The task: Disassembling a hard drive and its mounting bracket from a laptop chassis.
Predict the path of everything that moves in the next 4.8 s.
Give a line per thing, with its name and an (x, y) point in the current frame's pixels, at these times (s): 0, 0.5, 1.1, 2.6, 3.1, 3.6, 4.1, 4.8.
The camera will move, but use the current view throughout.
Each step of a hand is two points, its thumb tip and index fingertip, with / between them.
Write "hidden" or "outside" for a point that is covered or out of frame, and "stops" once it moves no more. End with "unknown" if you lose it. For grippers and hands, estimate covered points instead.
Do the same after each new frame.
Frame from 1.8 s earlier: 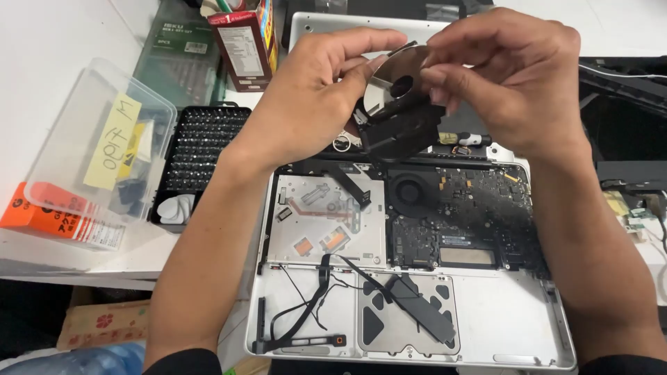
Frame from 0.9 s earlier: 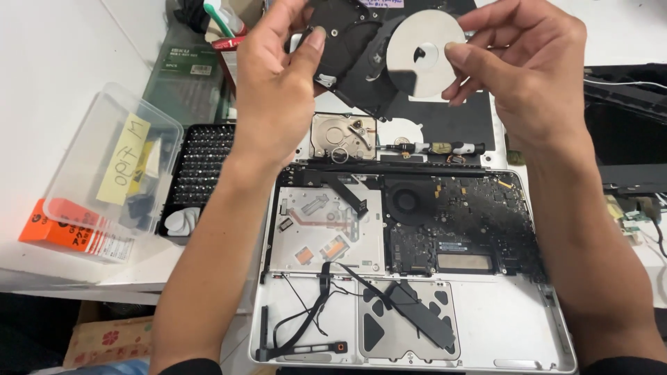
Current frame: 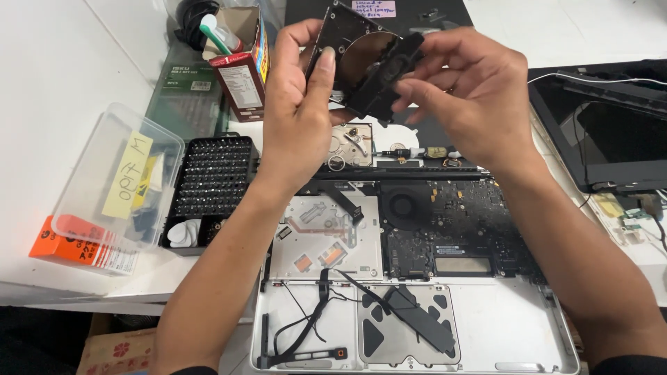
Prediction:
black hard drive base: (352, 54) (362, 63) (361, 59) (380, 60) (387, 65) (387, 64) (417, 42) (412, 39)
shiny hard drive platter: (373, 65) (378, 113) (372, 119) (401, 77) (401, 73) (400, 75) (433, 44) (426, 45)
black plastic strip: (388, 73) (371, 108) (377, 138) (389, 159) (401, 155) (396, 159) (407, 129) (421, 121)
left hand: (329, 53)/(331, 35) (325, 54)/(326, 34) (318, 50)/(320, 36) (339, 59)/(341, 30) (380, 77)/(347, 32) (377, 75)/(346, 30) (388, 94)/(375, 52) (399, 97)/(381, 63)
right hand: (396, 88)/(412, 53) (392, 102)/(392, 104) (399, 109)/(402, 116) (424, 62)/(450, 60) (414, 66)/(449, 43) (417, 63)/(428, 30) (451, 35)/(471, 18) (448, 41)/(475, 28)

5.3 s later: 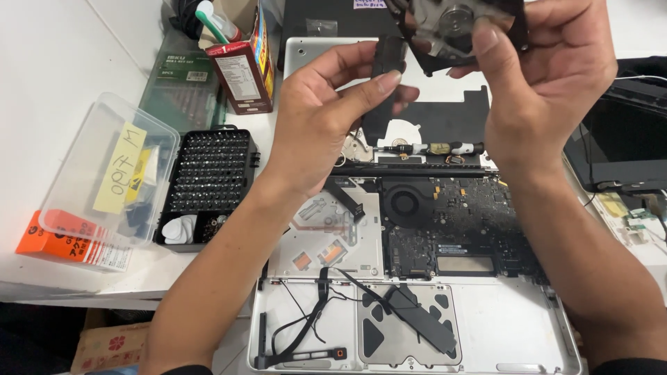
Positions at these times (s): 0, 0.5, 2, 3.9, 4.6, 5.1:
black hard drive base: (456, 26) (472, 24) (465, 27) (443, 56) (482, 53) (392, 87)
shiny hard drive platter: (456, 23) (472, 16) (463, 17) (452, 49) (477, 51) (400, 89)
black plastic strip: (382, 92) (378, 87) (365, 91) (323, 118) (402, 119) (402, 119)
left hand: (396, 78)/(393, 56) (390, 74)/(386, 55) (397, 86)/(396, 68) (336, 86)/(338, 84) (406, 61)/(401, 53) unknown
right hand: (485, 22)/(524, 25) (498, 6)/(524, 2) (485, 9)/outside (452, 22)/(462, 28) (448, 35)/(462, 42) (410, 61)/(418, 69)

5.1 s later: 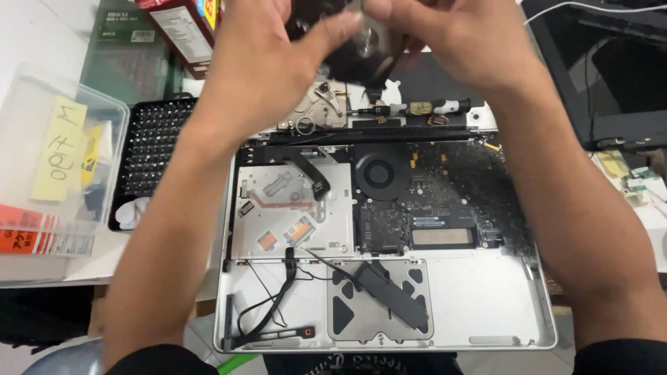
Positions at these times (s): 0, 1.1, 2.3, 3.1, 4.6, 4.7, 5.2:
black hard drive base: (352, 40) outside outside (355, 6) (349, 11) stops
shiny hard drive platter: (363, 42) (358, 17) outside (356, 2) (349, 7) stops
right hand: (372, 5)/(383, 15) (378, 5)/(394, 5) outside outside/(394, 11) (374, 8)/(385, 33) stops

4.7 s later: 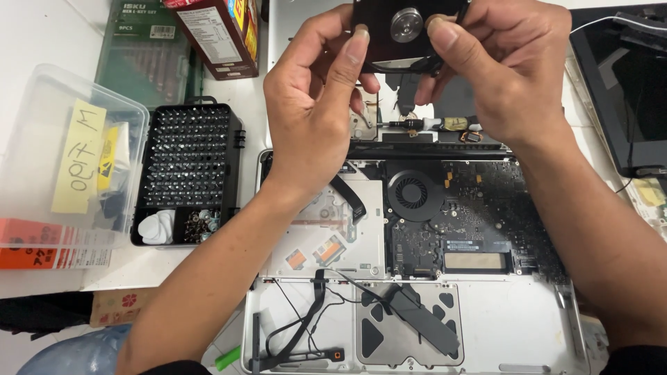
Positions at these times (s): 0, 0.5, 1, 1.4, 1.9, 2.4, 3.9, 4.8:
black hard drive base: (406, 29) (407, 28) (423, 18) (421, 23) (372, 47) (376, 52) (383, 64) (300, 45)
shiny hard drive platter: (406, 25) (406, 25) (429, 14) (426, 16) (373, 41) (374, 44) (380, 56) (296, 42)
left hand: (361, 40)/(370, 17) (360, 45)/(364, 11) (354, 48)/(371, 24) (347, 45)/(368, 17) (343, 41)/(356, 18) (348, 41)/(361, 21) (352, 49)/(367, 44) (245, 27)/(276, 68)
right hand: (430, 25)/(437, 53) (431, 22)/(438, 54) (471, 14)/(448, 38) (467, 17)/(446, 31) (436, 16)/(422, 67) (416, 73)/(416, 80) (398, 87)/(401, 76) (359, 100)/(382, 107)

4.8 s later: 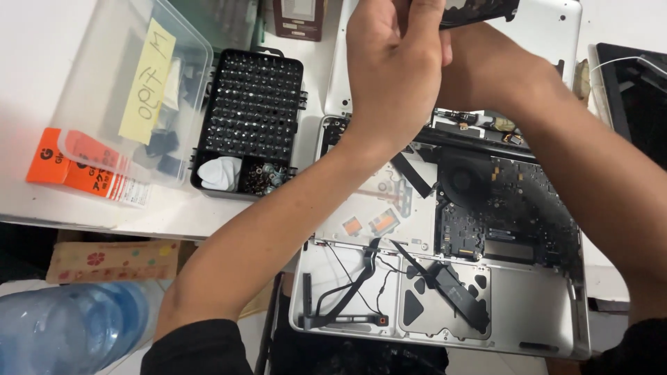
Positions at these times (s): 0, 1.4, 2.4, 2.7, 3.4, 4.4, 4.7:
black hard drive base: (477, 10) outside outside outside (472, 8) (474, 70) (479, 72)
shiny hard drive platter: (474, 6) outside hidden hidden hidden hidden hidden
labelled metal hard drive lid: hidden hidden outside outside (535, 28) (531, 35) (543, 28)
left hand: outside/(429, 29) outside outside/(483, 3) (483, 8)/outside (469, 24)/(477, 36) (479, 16)/(494, 49) (497, 34)/(499, 47)

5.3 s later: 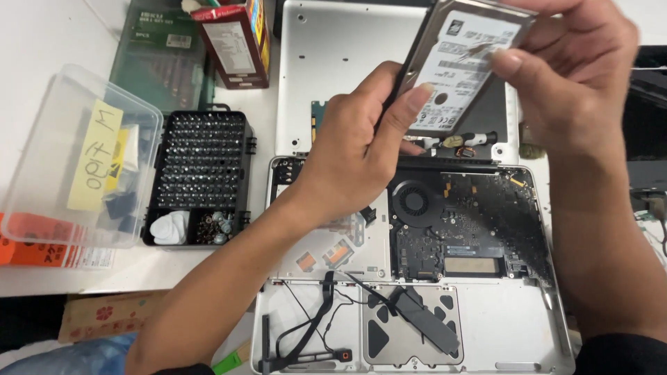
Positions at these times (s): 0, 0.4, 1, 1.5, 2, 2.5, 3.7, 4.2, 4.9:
black hard drive base: (409, 78) (407, 77) (390, 76) (375, 54) (377, 51) (380, 64) (375, 68) (381, 74) (386, 75)
labelled metal hard drive lid: (461, 65) (455, 71) (436, 73) (419, 66) (430, 65) (489, 55) (464, 86) stops
left hand: (423, 95)/(430, 98) (418, 92)/(432, 82) (413, 92)/(414, 70) (389, 65)/(400, 69) (374, 67)/(393, 66) (363, 63)/(365, 62) (368, 60)/(366, 58) (367, 63)/(366, 70) (373, 64)/(367, 78)
right hand: (495, 54)/(507, 8) (489, 61)/(499, 3) (464, 57)/(483, 5) (419, 136)/(455, 5) (428, 93)/(468, 26) (496, 31)/(503, 20) (438, 81)/(453, 74) (403, 136)/(423, 129) (412, 138)/(423, 132)

